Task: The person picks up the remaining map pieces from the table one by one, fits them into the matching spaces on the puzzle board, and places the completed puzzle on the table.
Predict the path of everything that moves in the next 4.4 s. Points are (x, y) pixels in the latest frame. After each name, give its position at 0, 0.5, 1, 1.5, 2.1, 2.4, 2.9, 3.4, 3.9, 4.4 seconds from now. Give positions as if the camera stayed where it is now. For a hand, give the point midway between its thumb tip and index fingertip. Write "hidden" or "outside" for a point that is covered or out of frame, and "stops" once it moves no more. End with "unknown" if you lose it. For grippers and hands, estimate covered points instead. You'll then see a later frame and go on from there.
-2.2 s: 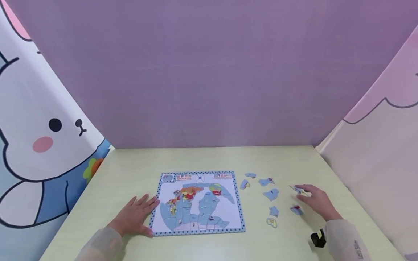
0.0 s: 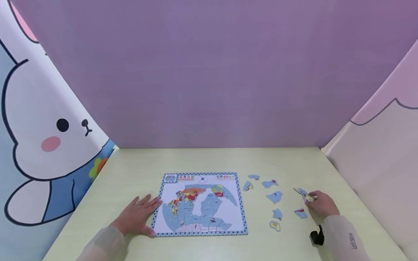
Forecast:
yellow and blue South America puzzle piece: (305, 195) (304, 196) (303, 196) (300, 199) (289, 201) (279, 201) (267, 201) (256, 201) (244, 201) (238, 202)
right hand: (307, 199) (307, 199) (307, 199) (306, 199) (294, 200) (284, 201) (270, 202) (259, 203) (247, 202) (240, 202)

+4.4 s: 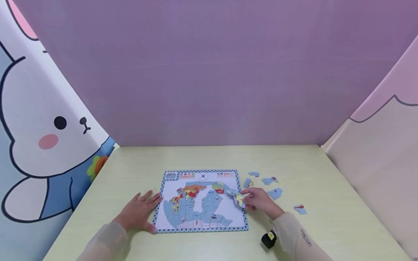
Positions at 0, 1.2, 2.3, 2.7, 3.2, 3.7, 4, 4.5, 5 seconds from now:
yellow and blue South America puzzle piece: (238, 199) (232, 202) stops
right hand: (241, 199) (234, 202) stops

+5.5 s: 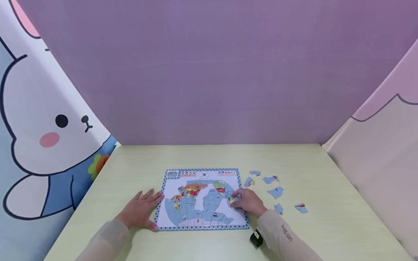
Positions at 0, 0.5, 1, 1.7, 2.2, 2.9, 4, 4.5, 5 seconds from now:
right hand: (229, 202) (229, 204) (229, 204) (230, 203) (228, 203) (231, 200) (266, 197) (296, 198) (302, 203)

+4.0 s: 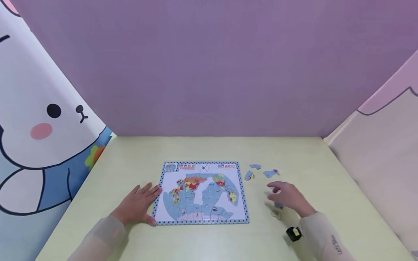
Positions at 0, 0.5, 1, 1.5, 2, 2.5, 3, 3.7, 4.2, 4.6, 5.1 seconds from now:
right hand: (267, 193) (297, 193) (303, 198) (302, 200) (301, 200) (300, 201) (301, 204) (301, 203) (303, 204) (305, 205) (307, 207)

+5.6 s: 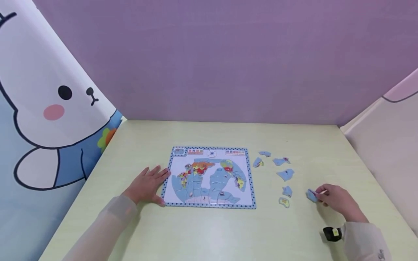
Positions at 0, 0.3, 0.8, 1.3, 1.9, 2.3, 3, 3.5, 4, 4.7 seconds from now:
blue puzzle piece with red patch: (313, 196) (304, 192) (294, 190) (289, 190) (283, 188) (277, 188) (263, 186) (255, 186) (248, 188) (239, 188)
right hand: (316, 195) (308, 192) (298, 191) (293, 191) (287, 189) (281, 189) (266, 187) (257, 186) (251, 187) (242, 187)

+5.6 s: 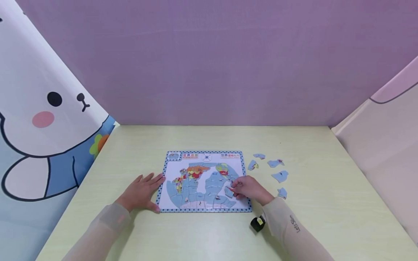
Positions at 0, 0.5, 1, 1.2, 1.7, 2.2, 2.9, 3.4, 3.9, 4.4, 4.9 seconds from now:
blue puzzle piece with red patch: (229, 191) (230, 191) (233, 195) (235, 196) (229, 194) (226, 192) (226, 189) (227, 187) (227, 188) (262, 188) (299, 195)
right hand: (231, 190) (231, 189) (235, 193) (237, 194) (231, 191) (227, 191) (225, 196) (227, 193) (227, 191) (263, 186) (301, 194)

